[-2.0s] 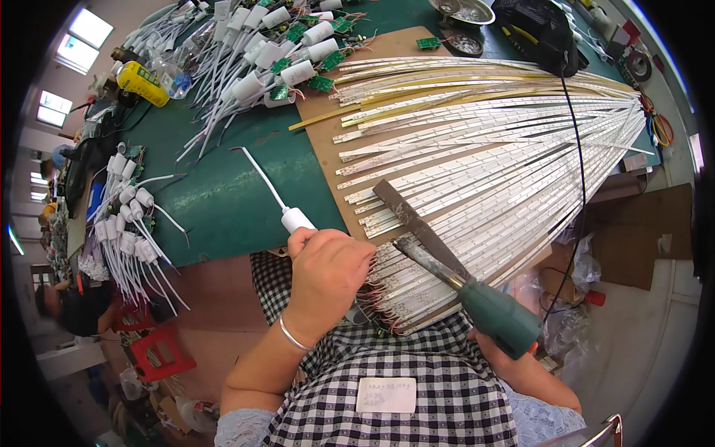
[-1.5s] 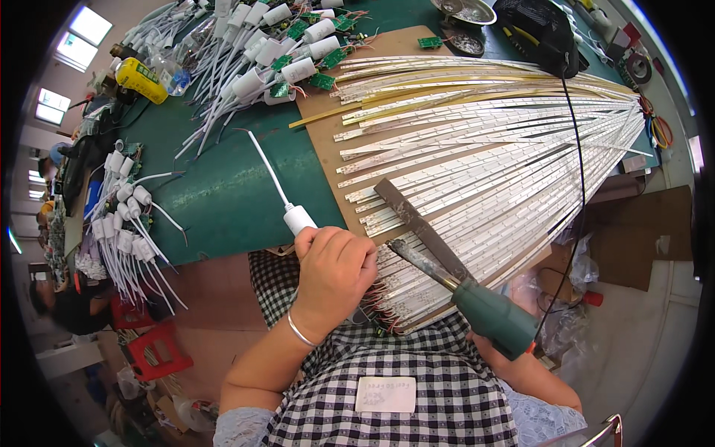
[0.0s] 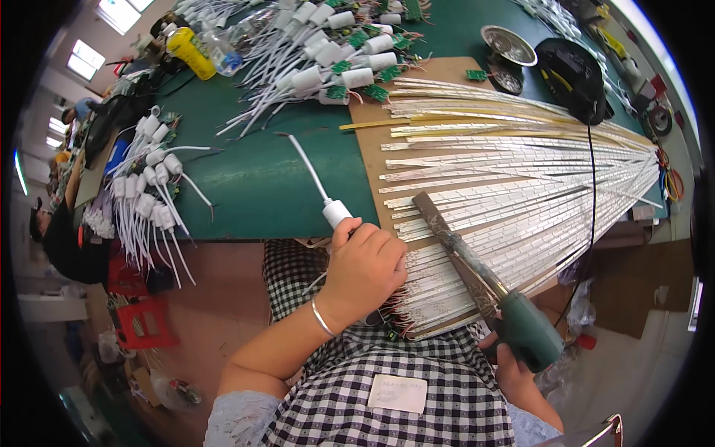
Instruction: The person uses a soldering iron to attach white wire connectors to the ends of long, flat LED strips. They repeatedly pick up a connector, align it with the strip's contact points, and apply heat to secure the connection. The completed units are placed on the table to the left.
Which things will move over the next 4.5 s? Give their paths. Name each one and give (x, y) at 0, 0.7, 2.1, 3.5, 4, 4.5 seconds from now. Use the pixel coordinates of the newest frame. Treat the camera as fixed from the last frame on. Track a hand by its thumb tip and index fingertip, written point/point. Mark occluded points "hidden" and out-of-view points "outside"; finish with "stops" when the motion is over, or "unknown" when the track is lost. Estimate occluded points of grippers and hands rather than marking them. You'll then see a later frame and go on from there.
green soldering gun: (514, 311) (536, 306) (538, 290) (488, 305) stops
white wire connector with circuit board: (337, 215) (292, 222) (329, 257) hidden hidden hidden
white wire connector with circuit board: hidden hidden (247, 46) (323, 210) stops
left hand: (398, 257)/(398, 256) (364, 240)/(353, 223) outside (384, 253)/(392, 245) stops
right hand: (496, 344)/(500, 313) (513, 341)/(519, 306) (516, 328)/(527, 292) (476, 347)/(473, 323) stops

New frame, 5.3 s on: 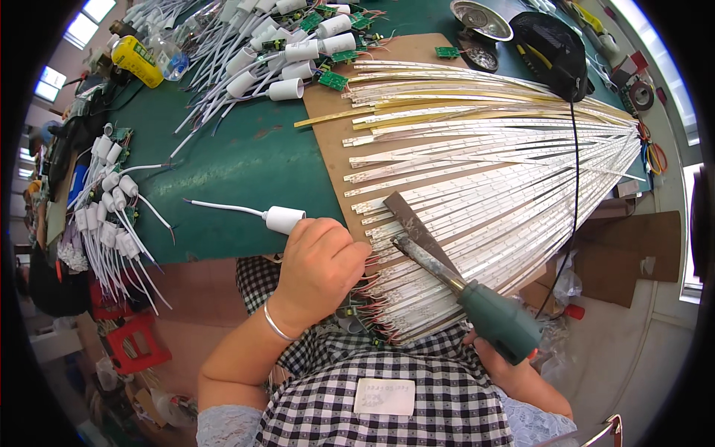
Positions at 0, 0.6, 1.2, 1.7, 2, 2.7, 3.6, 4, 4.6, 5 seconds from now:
green soldering gun: (478, 299) (477, 299) (469, 301) (494, 299) (494, 300) (519, 286) (527, 283) (531, 277) (515, 282) (489, 300)
white wire connector with circuit board: (285, 220) (284, 222) (286, 222) (287, 221) (285, 221) (279, 218) (273, 240) stops
white wire connector with circuit board: (302, 50) (302, 50) (302, 50) (302, 50) (302, 50) (302, 50) (337, 13) (281, 30) (300, 199) (297, 210)
left hand: (356, 260)/(364, 252) (361, 255)/(362, 252) (363, 251)/(362, 251) (364, 251)/(361, 252) (362, 251)/(360, 251) (366, 248)/(361, 244) (362, 49)/(362, 50) outside (355, 256)/(364, 249) (357, 266)/(363, 256)
right hand: (469, 344)/(467, 324) (477, 338)/(472, 310) (463, 345)/(464, 315) (476, 339)/(477, 307) (479, 338)/(479, 306) (500, 328)/(505, 288) (507, 328)/(517, 288) (513, 317)/(516, 285) (502, 327)/(507, 287) (481, 341)/(480, 306)

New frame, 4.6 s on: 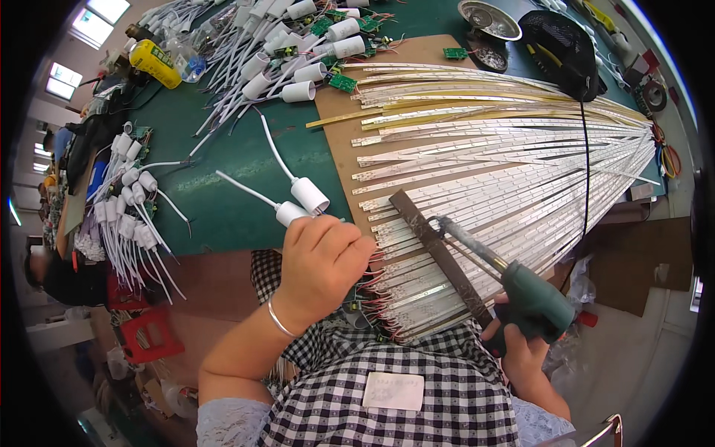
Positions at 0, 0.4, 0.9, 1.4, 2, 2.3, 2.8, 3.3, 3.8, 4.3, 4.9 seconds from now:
green soldering gun: (521, 284) (493, 301) (478, 306) (471, 303) (470, 306) (487, 303) (486, 302) (479, 305) (473, 305) (501, 296) (543, 294)
right hand: (505, 328)/(513, 288) (483, 342)/(484, 306) (471, 346)/(471, 316) (465, 347)/(463, 320) (465, 352)/(471, 316) (472, 344)/(472, 322) (475, 343)/(478, 312) (472, 344)/(478, 307) (468, 348)/(466, 327) (488, 339)/(491, 304) (516, 333)/(526, 288)

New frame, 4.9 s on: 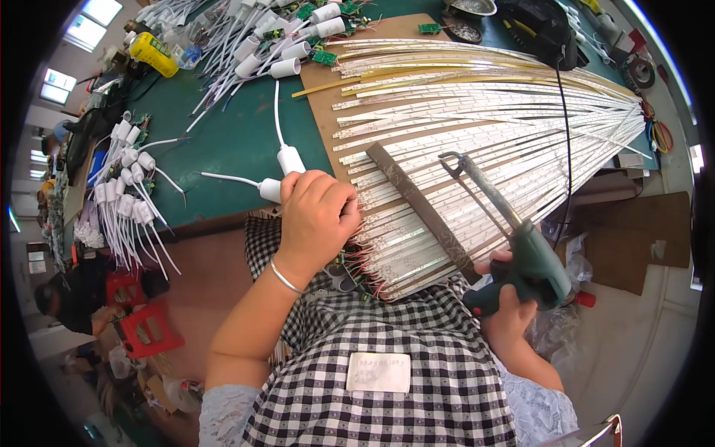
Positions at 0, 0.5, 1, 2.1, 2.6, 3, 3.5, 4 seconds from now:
green soldering gun: (530, 248) (521, 236) (517, 238) (577, 226) (570, 224) (566, 222) (567, 213) (500, 88)
flat metal bar: (425, 209) (425, 209) (425, 209) (436, 147) (429, 125) stops
white wire connector with circuit board: (290, 162) (286, 192) (282, 227) hidden hidden hidden hidden hidden
left hand: (350, 203)/(349, 201) (353, 223)/(351, 220) (293, 225)/(281, 215) (428, 152)/(448, 144) (383, 127)/(387, 110) (370, 129)/(371, 110) (369, 122)/(363, 100) (363, 125)/(362, 100)
right hand: (504, 288)/(512, 246) (499, 277)/(502, 236) (493, 278)/(498, 240) (559, 266)/(552, 229) (551, 257)/(545, 229) (547, 256)/(543, 228) (550, 249)/(542, 221) (492, 109)/(487, 97)

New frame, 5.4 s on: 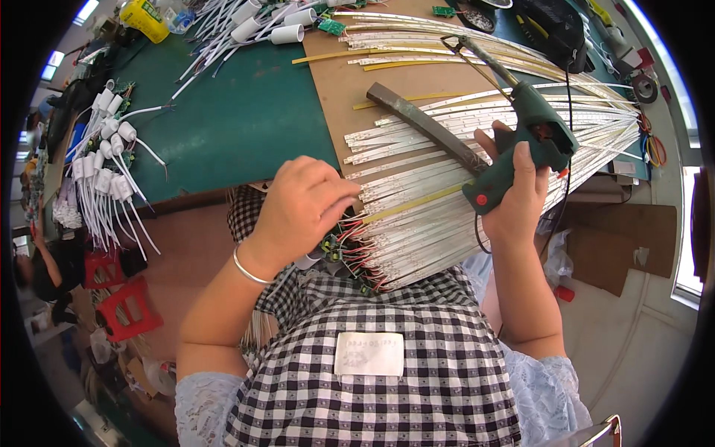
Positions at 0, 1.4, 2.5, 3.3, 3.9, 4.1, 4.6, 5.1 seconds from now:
green soldering gun: (532, 110) (484, 151) (485, 167) (554, 190) (534, 195) (531, 196) (525, 195) (523, 194)
left hand: (340, 198)/(355, 182) (370, 216)/(366, 203) (354, 226)/(356, 216) (283, 149)/(278, 144) (354, 231)/(353, 225) (352, 229)/(351, 225) (353, 235)/(349, 228) (352, 239)/(355, 231)
right hand: (521, 142)/(519, 122) (481, 203)/(463, 168) (480, 222)/(463, 183) (541, 237)/(529, 201) (524, 242)/(513, 206) (520, 242)/(509, 209) (513, 243)/(500, 210) (512, 243)/(499, 210)

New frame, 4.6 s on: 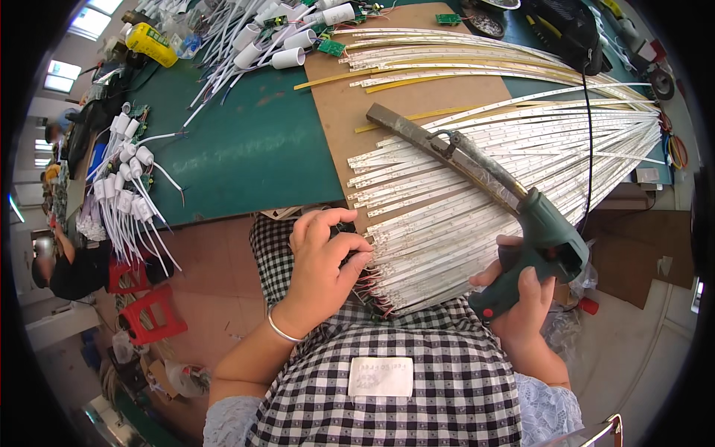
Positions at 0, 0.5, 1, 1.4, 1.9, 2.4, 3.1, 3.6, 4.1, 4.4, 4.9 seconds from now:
green soldering gun: (542, 217) (539, 217) (548, 215) (552, 219) (543, 218) (515, 251) (481, 284) (475, 284) stops
white wire connector with circuit board: (299, 40) (299, 40) (299, 40) (283, 53) (261, 72) (293, 162) (294, 181) (295, 181) (296, 181) (296, 181) hidden
left hand: (367, 258)/(362, 251) (365, 262)/(367, 255) (322, 128)/(326, 112) (320, 35)/(328, 18) (260, 44)/(273, 44) (349, 220)/(353, 212) (352, 232)/(362, 222) stops
right hand: (527, 269)/(516, 233) (525, 269)/(515, 233) (534, 266)/(527, 229) (536, 268)/(535, 231) (527, 268)/(525, 229) (504, 301)/(497, 263) (478, 314)/(474, 286) (464, 327)/(473, 285) (464, 327)/(471, 288) stops

